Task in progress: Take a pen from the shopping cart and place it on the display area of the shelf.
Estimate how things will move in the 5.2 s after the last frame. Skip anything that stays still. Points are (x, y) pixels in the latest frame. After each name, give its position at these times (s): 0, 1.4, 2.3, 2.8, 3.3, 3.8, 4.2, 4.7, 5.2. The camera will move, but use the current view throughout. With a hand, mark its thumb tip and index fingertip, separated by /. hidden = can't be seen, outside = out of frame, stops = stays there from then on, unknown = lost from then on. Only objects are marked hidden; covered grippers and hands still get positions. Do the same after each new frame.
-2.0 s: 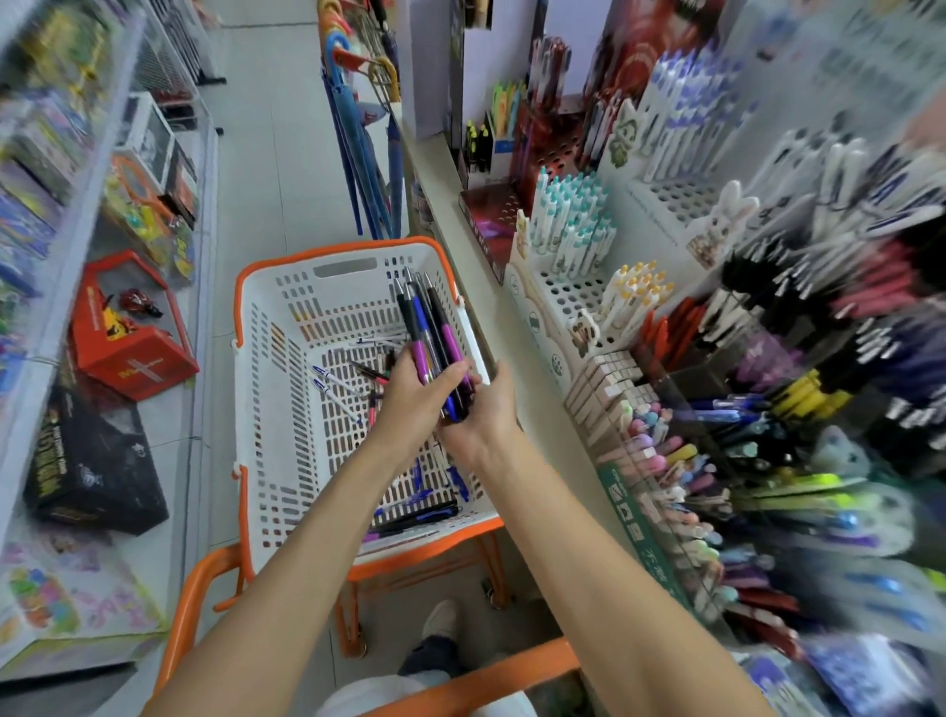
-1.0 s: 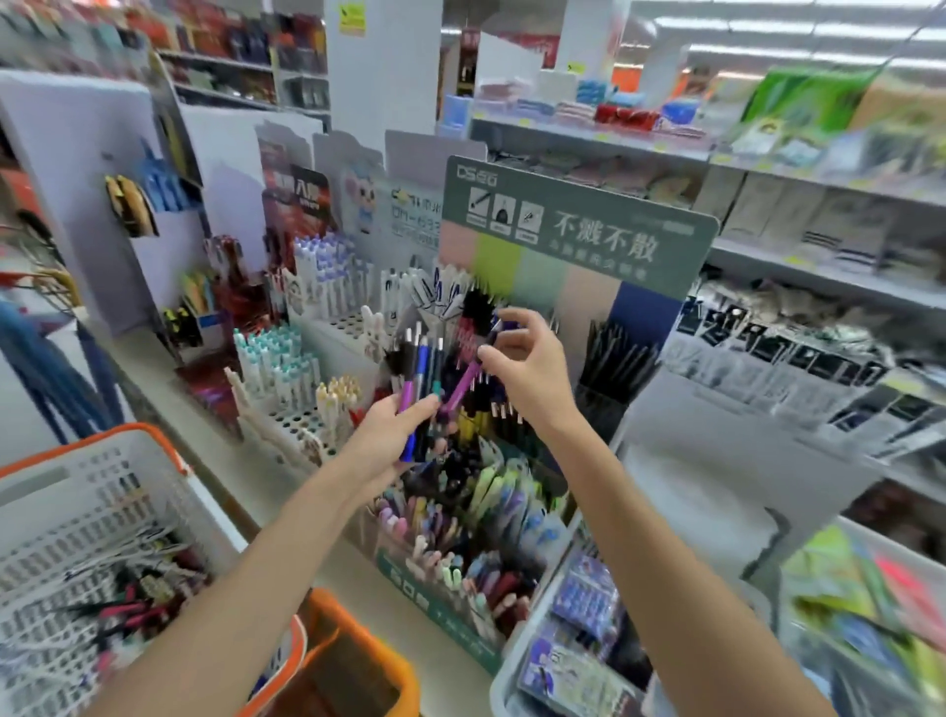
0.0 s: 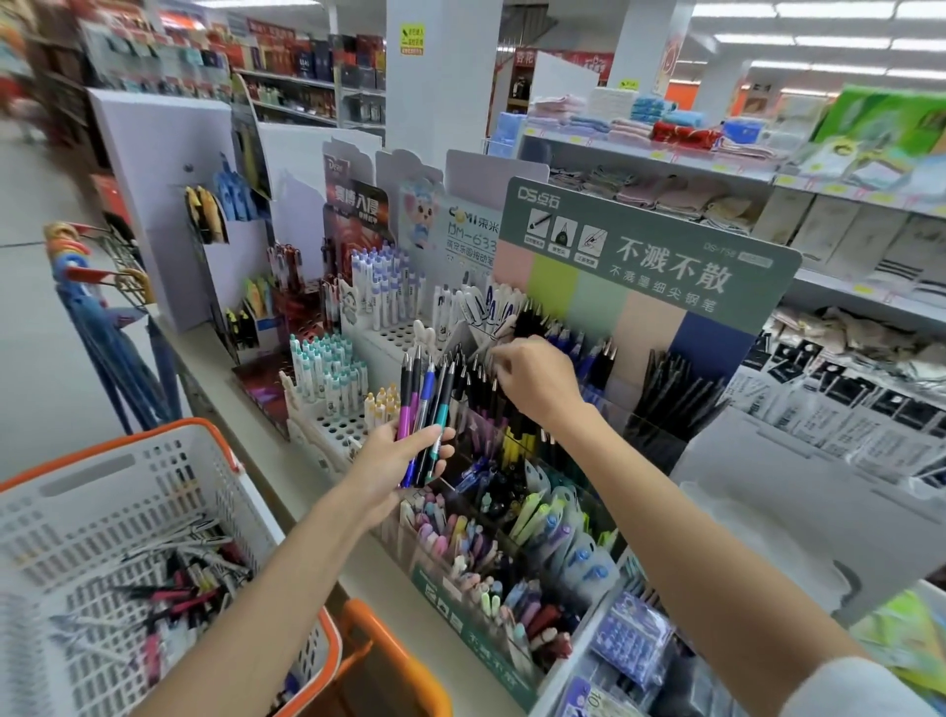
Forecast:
bunch of assorted pens: (423, 418) (471, 432) (521, 448) (519, 436) (562, 430) (576, 430) (578, 422) (580, 407) (567, 409)
teal pen: (440, 418) (599, 436) hidden hidden hidden hidden hidden hidden hidden
slim black pen: hidden hidden (551, 443) (651, 392) (688, 406) (682, 405) hidden hidden hidden
slim black pen: hidden hidden hidden (533, 445) (576, 436) (592, 437) (594, 429) (655, 395) (695, 401)
blue pen: (423, 414) (475, 432) (528, 448) (525, 434) (567, 428) (583, 429) (584, 422) (591, 408) (579, 404)
left hand: (438, 429)/(441, 427) (494, 447)/(496, 443) (542, 473)/(549, 465) (537, 450)/(547, 448) (579, 445)/(586, 443) (596, 447)/(602, 445) (595, 439)/(605, 439) (600, 425)/(613, 419) (585, 431)/(596, 425)
right hand: (507, 364)/(499, 376) (611, 410)/(617, 391) (575, 418)/(579, 393) (679, 357)/(705, 333) (700, 378)/(722, 352) (685, 386)/(695, 373) (749, 359)/(739, 341) (716, 346)/(725, 331) (712, 365)/(721, 351)

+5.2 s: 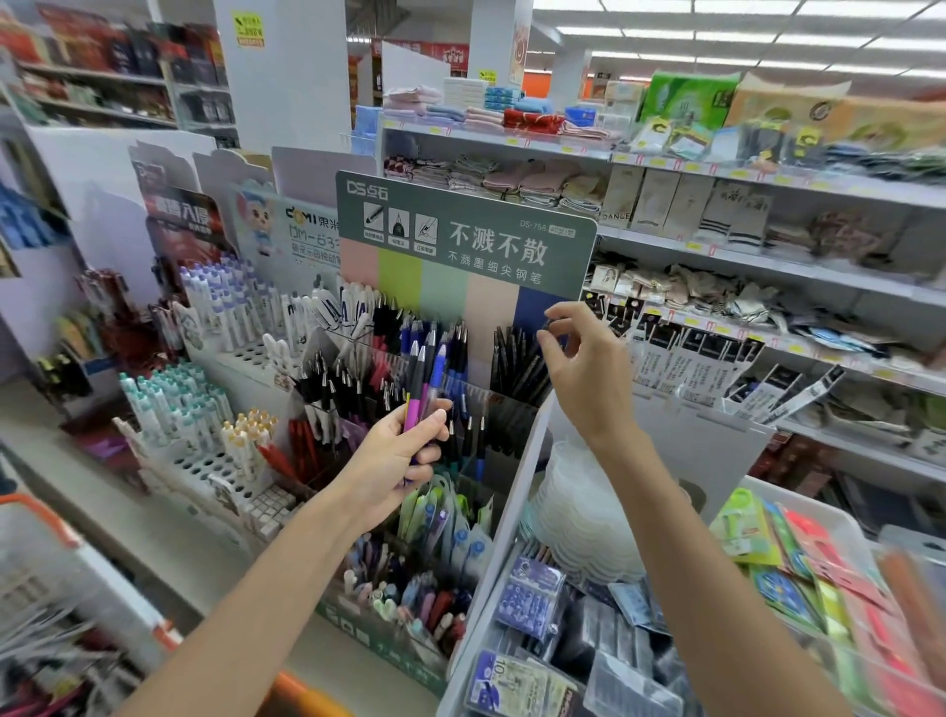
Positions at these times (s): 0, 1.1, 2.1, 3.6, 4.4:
bunch of assorted pens: (423, 399) (403, 385) (337, 383) (317, 403) (267, 430)
blue pen: (433, 392) (422, 388) (442, 314) hidden hidden
purple pen with black grip: hidden hidden (347, 372) (409, 347) (361, 408)
yellow pen with black grip: hidden hidden (333, 383) (325, 402) (273, 429)
purple pen with black grip: hidden hidden hidden (313, 407) (261, 435)
left hand: (441, 417)/(454, 409) (418, 391)/(435, 385) (355, 383)/(375, 371) (343, 404)/(367, 397) (283, 434)/(297, 435)
right hand: (543, 334)/(548, 320) (433, 335)/(439, 301) (456, 275)/(456, 264) (432, 302)/(442, 289) (365, 377)/(373, 372)

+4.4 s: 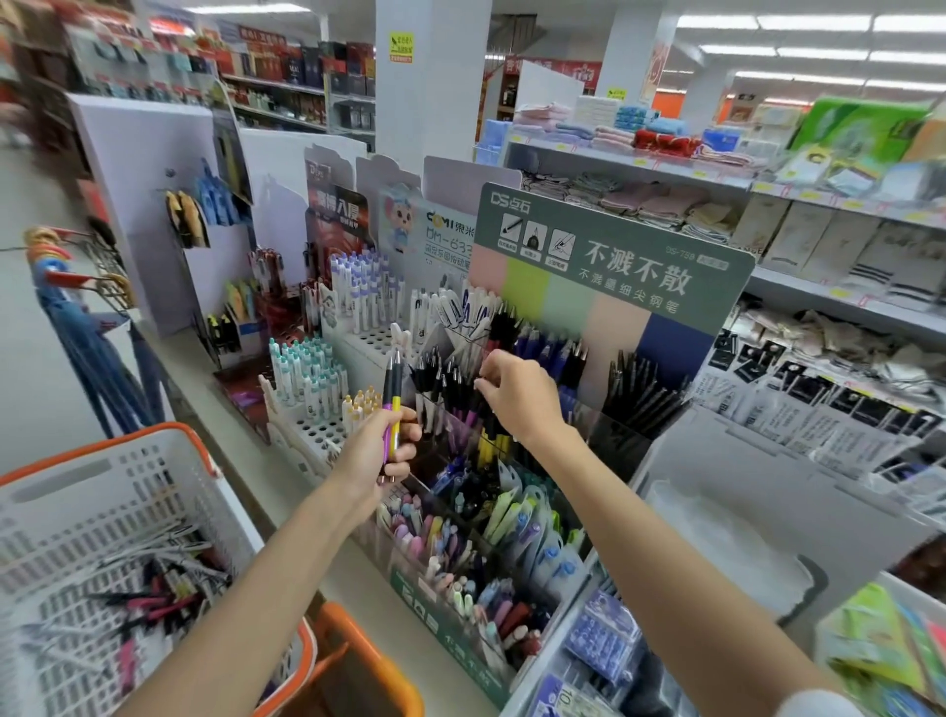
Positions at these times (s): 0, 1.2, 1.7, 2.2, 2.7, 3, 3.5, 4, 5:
bunch of assorted pens: (392, 411) (412, 420) hidden hidden hidden hidden hidden hidden hidden
yellow pen with black grip: (396, 411) (524, 390) (501, 430) hidden hidden hidden hidden hidden hidden
purple pen with black grip: (386, 414) (412, 420) (419, 429) (460, 419) (478, 371) (465, 401) hidden hidden hidden
left hand: (403, 417)/(416, 421) (429, 423)/(447, 419) (422, 417)/(457, 424) (470, 431)/(478, 421) (379, 415)/(386, 403) (372, 417)/(378, 405) (381, 421)/(390, 408) (380, 434)/(387, 420) outside/(162, 713)
right hand: (479, 378)/(486, 374) (539, 348)/(545, 334) (510, 396)/(508, 397) (482, 368)/(483, 348) (492, 337)/(491, 334) (474, 365)/(475, 367) (469, 396)/(485, 389) (504, 394)/(503, 406) (248, 615)/(246, 583)

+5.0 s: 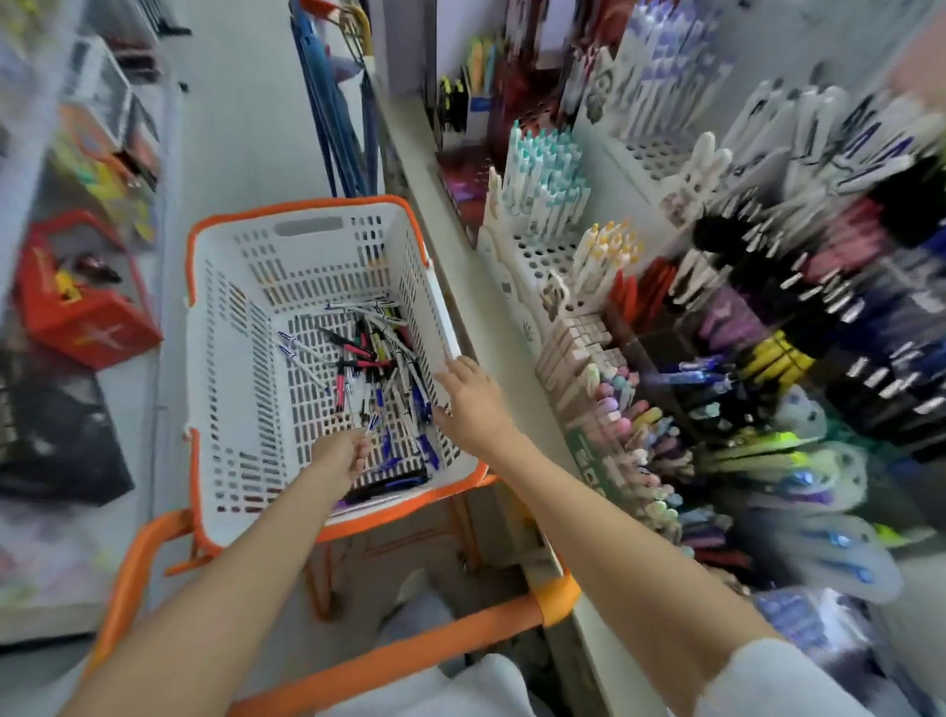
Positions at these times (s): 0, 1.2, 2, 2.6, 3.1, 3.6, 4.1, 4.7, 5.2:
bunch of blue, black and purple pens: (384, 485) (352, 473) (313, 468) (321, 374) (364, 334) (362, 371) (335, 378) (319, 373) (349, 380)
slim black pen: hidden hidden hidden hidden (373, 311) (391, 352) (442, 307) (355, 353) (380, 406)
left hand: (357, 446)/(364, 443) (366, 480)/(351, 488) (325, 479)/(323, 481) (343, 373)/(357, 369) (396, 347)/(393, 334) (386, 381)/(404, 359) (370, 381)/(374, 346) (348, 356)/(361, 344) (383, 391)/(401, 370)
right hand: (440, 407)/(441, 379) (450, 432)/(449, 431) (447, 426)/(448, 426) (437, 399)/(430, 385) (459, 306)/(436, 308) (377, 334)/(384, 322) (454, 300)/(480, 267) (379, 366)/(374, 349) (372, 317)/(379, 290)

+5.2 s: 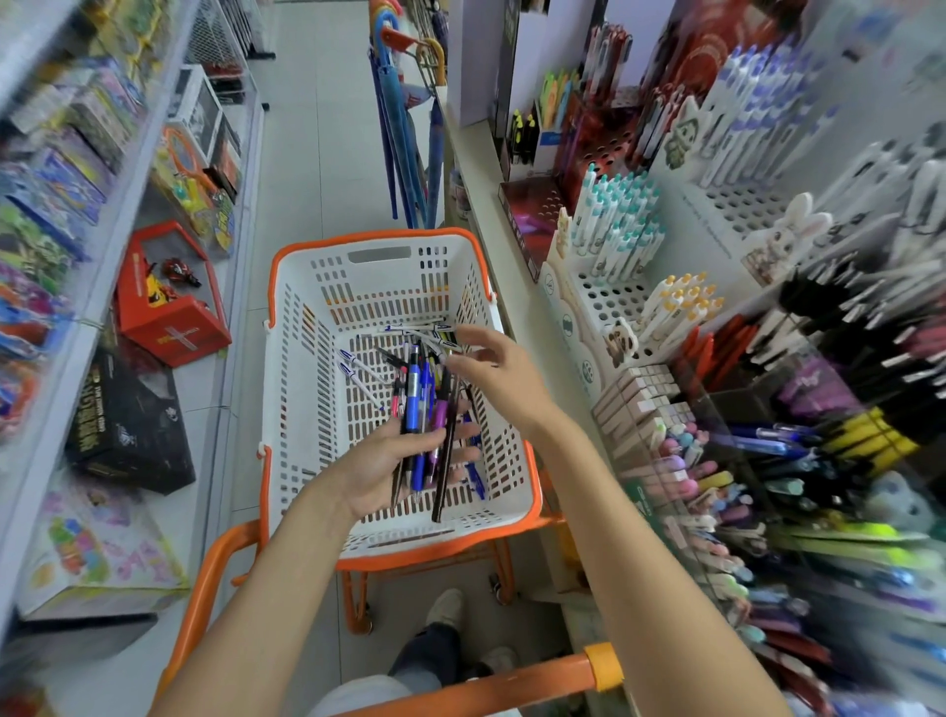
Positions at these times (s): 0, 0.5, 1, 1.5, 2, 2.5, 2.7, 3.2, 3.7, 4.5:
bunch of blue, black and purple pens: (420, 421) (440, 441) (448, 448) (445, 455) (397, 394) (410, 399) (410, 402) (463, 390) (554, 420) outside
slim black pen: (446, 448) (451, 471) (455, 482) (446, 493) hidden hidden hidden hidden (578, 415) outside
left hand: (452, 435)/(468, 412) (464, 463)/(478, 436) (465, 472)/(484, 447) (458, 482)/(483, 456) (421, 398)/(423, 382) (423, 387)/(434, 386) (418, 388)/(421, 381) (491, 402)/(496, 380) (572, 445)/(586, 409) outside
right hand: (445, 360)/(451, 331) (448, 386)/(446, 372) (463, 389)/(449, 371) (450, 408)/(438, 401) (460, 366)/(460, 357) (434, 407)/(429, 389) (443, 389)/(439, 378) (542, 371)/(513, 371) (593, 372)/(614, 329) unknown

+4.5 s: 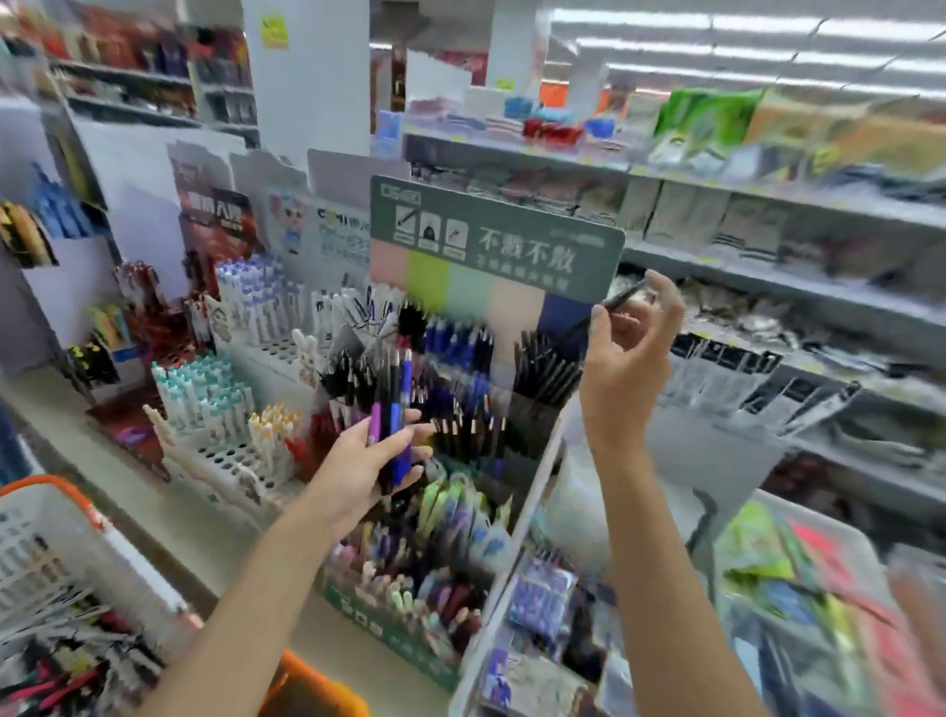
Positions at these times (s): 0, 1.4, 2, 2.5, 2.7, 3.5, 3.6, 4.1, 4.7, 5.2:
bunch of blue, black and purple pens: (392, 414) (450, 385) (354, 383) (344, 392) (353, 393) (374, 402) (390, 400) (440, 399) (401, 392) (404, 394)
blue pen: (405, 414) (480, 386) (485, 312) (452, 330) (457, 331) hidden hidden hidden hidden hidden
blue pen with black grip: hidden (462, 380) (363, 382) (351, 386) (360, 390) (385, 397) (401, 396) (455, 393) (490, 356) (485, 374)
left hand: (407, 434)/(420, 419) (464, 393)/(482, 383) (370, 392)/(386, 378) (361, 396)/(375, 382) (372, 401)/(386, 387) (391, 410)/(408, 389) (405, 409)/(422, 389) (456, 407)/(470, 393) (418, 400)/(438, 384) (414, 402)/(437, 389)
right hand: (601, 309)/(642, 276) (512, 334)/(514, 317) (518, 281)/(522, 263) (467, 295)/(466, 278) (471, 294)/(468, 283) (471, 285)/(456, 280) (460, 300)/(449, 294) (470, 353)/(478, 332) (509, 314)/(513, 305) (511, 301)/(500, 294)

